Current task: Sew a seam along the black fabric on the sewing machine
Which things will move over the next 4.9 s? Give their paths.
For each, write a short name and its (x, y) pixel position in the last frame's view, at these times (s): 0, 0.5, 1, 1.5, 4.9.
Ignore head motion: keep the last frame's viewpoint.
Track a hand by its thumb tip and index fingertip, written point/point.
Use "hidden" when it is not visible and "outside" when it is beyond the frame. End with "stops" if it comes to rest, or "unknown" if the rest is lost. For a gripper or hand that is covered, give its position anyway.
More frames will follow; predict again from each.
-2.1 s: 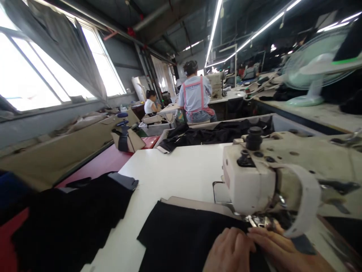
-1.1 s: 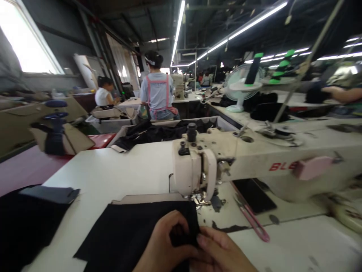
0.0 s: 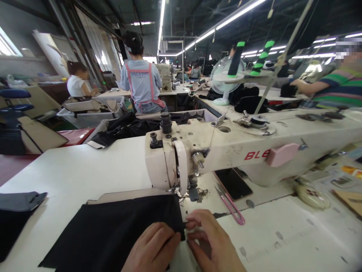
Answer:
black fabric panel with beige backing: (118, 233) (117, 220) (118, 206) (161, 230) (145, 188)
left hand: (176, 250)/(184, 240) (163, 202)/(172, 197) (162, 183)/(169, 188) (154, 204)/(157, 199) unknown
right hand: (186, 244)/(177, 230) (177, 230)/(173, 233) (184, 214)/(172, 207) (188, 231)/(177, 216) (189, 222)/(174, 209)

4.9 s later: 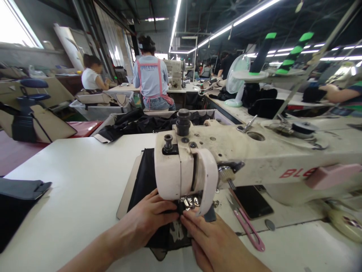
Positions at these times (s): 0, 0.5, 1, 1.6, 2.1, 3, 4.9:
black fabric panel with beige backing: (150, 193) (146, 180) (131, 233) (135, 229) (134, 228) (132, 225) (117, 222)
right hand: (198, 239)/(180, 221) (203, 243)/(182, 222) (194, 256)/(184, 246) (189, 219)/(192, 230) (190, 220)/(195, 232) (189, 218)/(190, 227) (193, 229)/(180, 218)

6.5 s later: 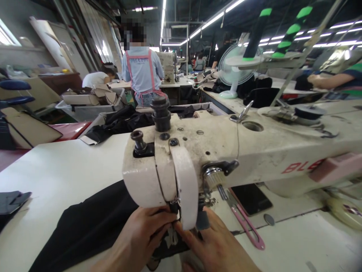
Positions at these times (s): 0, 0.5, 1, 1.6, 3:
black fabric panel with beige backing: (105, 225) (102, 227) (101, 225) (100, 221) (100, 214)
left hand: (167, 220)/(178, 221) (168, 220)/(179, 224) (170, 222)/(180, 224) (168, 221)/(178, 224) (166, 202)/(170, 194)
right hand: (181, 261)/(176, 227) (186, 255)/(177, 231) (204, 247)/(180, 230) (188, 229)/(178, 223) (196, 234)/(181, 223)

